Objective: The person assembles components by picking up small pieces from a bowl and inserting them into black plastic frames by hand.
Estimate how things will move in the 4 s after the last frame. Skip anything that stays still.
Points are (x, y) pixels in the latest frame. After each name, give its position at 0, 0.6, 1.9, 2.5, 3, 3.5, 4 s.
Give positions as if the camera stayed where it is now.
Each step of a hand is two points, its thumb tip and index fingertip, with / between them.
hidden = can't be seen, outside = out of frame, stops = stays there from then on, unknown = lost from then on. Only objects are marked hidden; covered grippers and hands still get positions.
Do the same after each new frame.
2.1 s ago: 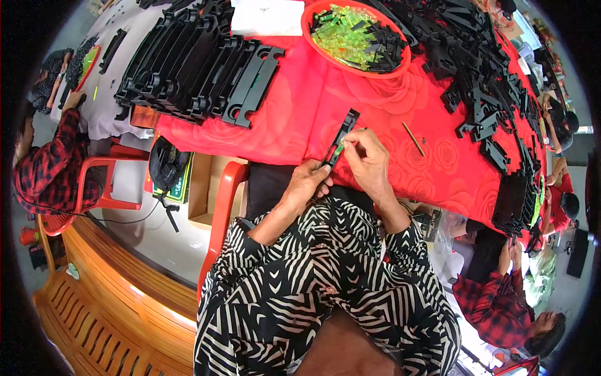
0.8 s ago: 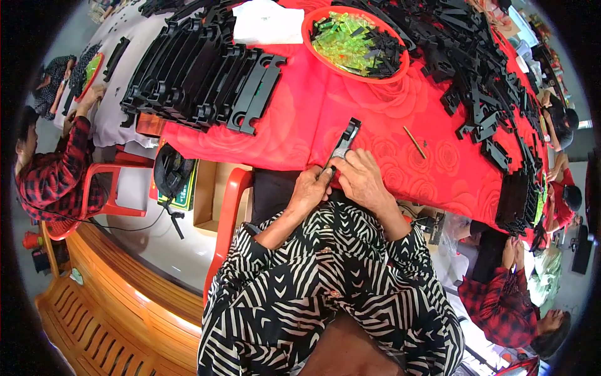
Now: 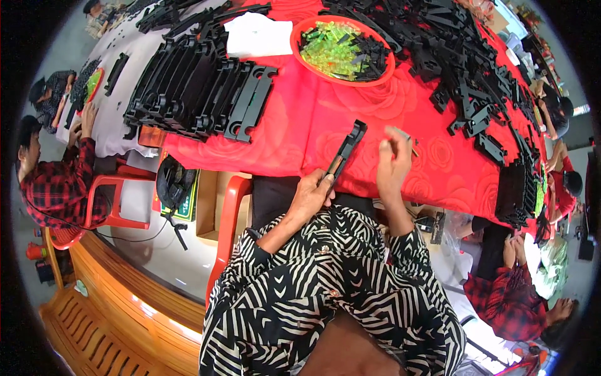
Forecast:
long black plastic frame: (344, 153) (357, 172) (374, 166) (362, 170) stops
small green level vial: (337, 164) (348, 179) hidden (355, 176) stops
left hand: (330, 178)/(330, 186) (339, 185)/(338, 184) (351, 207)/(357, 177) (341, 203)/(349, 180) (342, 202)/(354, 174) (338, 204)/(350, 177) (342, 202)/(350, 180)
right hand: (388, 143)/(388, 132) (390, 129)/(372, 137) (408, 131)/(397, 133) (389, 131)/(377, 136) (385, 130)/(375, 135) (385, 132)/(376, 137) (387, 133)/(379, 137)

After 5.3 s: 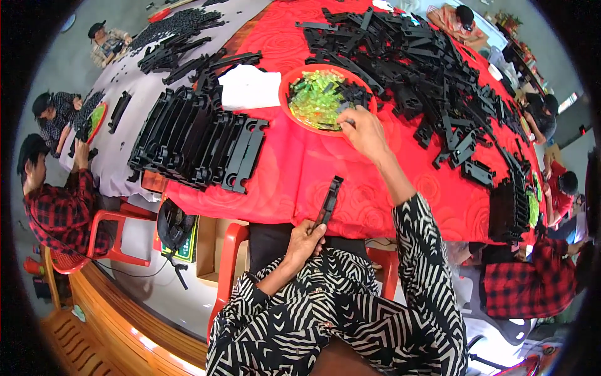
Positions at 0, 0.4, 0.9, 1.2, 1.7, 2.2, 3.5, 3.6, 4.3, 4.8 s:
long black plastic frame: (329, 206) (332, 206) (332, 205) (314, 195) (301, 193) (288, 192) (327, 193) (329, 194) stops
small black plastic insert: hidden hidden hidden (356, 133) (328, 221) (322, 213) (326, 201) (325, 204) (326, 210) (325, 210)
left hand: (324, 226)/(321, 232) (329, 225)/(327, 230) (329, 226)/(327, 229) (330, 226)/(320, 222) (322, 223)/(312, 216) (313, 219)/(303, 213) (321, 219)/(324, 215) (322, 220)/(325, 216) (325, 224)/(327, 220) (325, 222)/(328, 224)
right hand: (346, 124)/(343, 121) (343, 120)/(344, 121) (345, 111)/(347, 110) (354, 134)/(354, 133) (340, 218)/(334, 218) (332, 212)/(330, 208) (331, 198)/(333, 195) (329, 198)/(329, 196) (327, 202)/(328, 201) (329, 204)/(332, 203)

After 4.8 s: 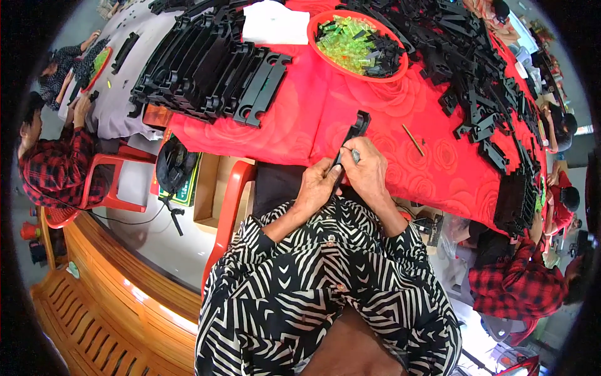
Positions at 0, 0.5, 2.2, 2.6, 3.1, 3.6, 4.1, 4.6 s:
long black plastic frame: (349, 143) (346, 146) (355, 155) (358, 151) (352, 155) stops
left hand: (339, 170)/(341, 172) (336, 167)/(336, 168) (340, 169)/(340, 176) (345, 164)/(336, 174) (344, 161)/(340, 175) stops
right hand: (346, 150)/(350, 149) (355, 138)/(382, 119) (380, 116)/(368, 124) (384, 116)/(373, 124) (378, 118)/(367, 125) (377, 123)/(366, 129) (376, 127)/(365, 132) (373, 127)/(362, 137)

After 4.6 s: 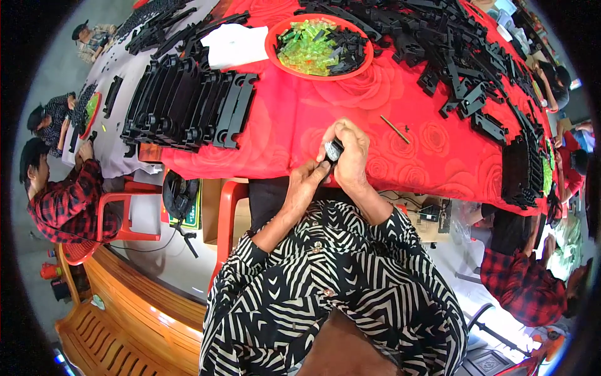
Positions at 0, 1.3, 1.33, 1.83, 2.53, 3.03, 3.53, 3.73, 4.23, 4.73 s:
long black plastic frame: (330, 159) (338, 160) (338, 160) (334, 163) (331, 163) (337, 156) (337, 160) (342, 154) (335, 159) (323, 170)
small black plastic insert: hidden (333, 165) (332, 165) hidden hidden hidden hidden (333, 159) (328, 162) (319, 170)
left hand: (326, 163)/(329, 174) (326, 171)/(326, 175) (327, 170)/(326, 174) (328, 167)/(327, 175) (326, 164)/(327, 171) (328, 161)/(328, 168) (330, 163)/(329, 169) (320, 162)/(315, 162) (312, 166)/(309, 166) (306, 170)/(303, 166)
right hand: (340, 127)/(330, 139) (363, 120)/(354, 128) (363, 120)/(353, 128) (354, 127)/(345, 136) (344, 135)/(335, 144) (360, 122)/(352, 131) (358, 128)/(351, 135) (381, 120)/(371, 124) (357, 137)/(353, 116) (337, 169)/(337, 160)

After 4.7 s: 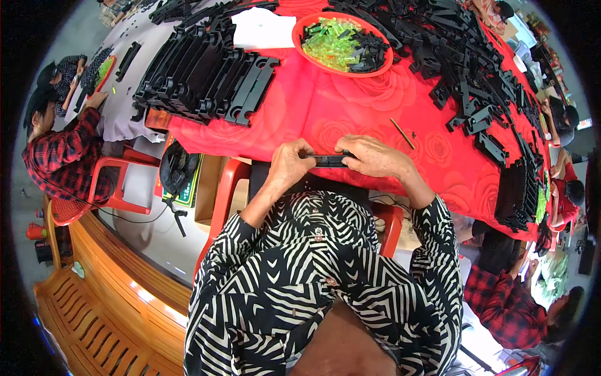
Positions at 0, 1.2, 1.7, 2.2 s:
left hand: (311, 159)/(309, 155) (308, 143)/(301, 141) (305, 143)/(301, 141) (303, 144)/(298, 141)
right hand: (344, 161)/(344, 152) (321, 159)/(338, 155) (320, 161)/(335, 153) (319, 164)/(333, 152)

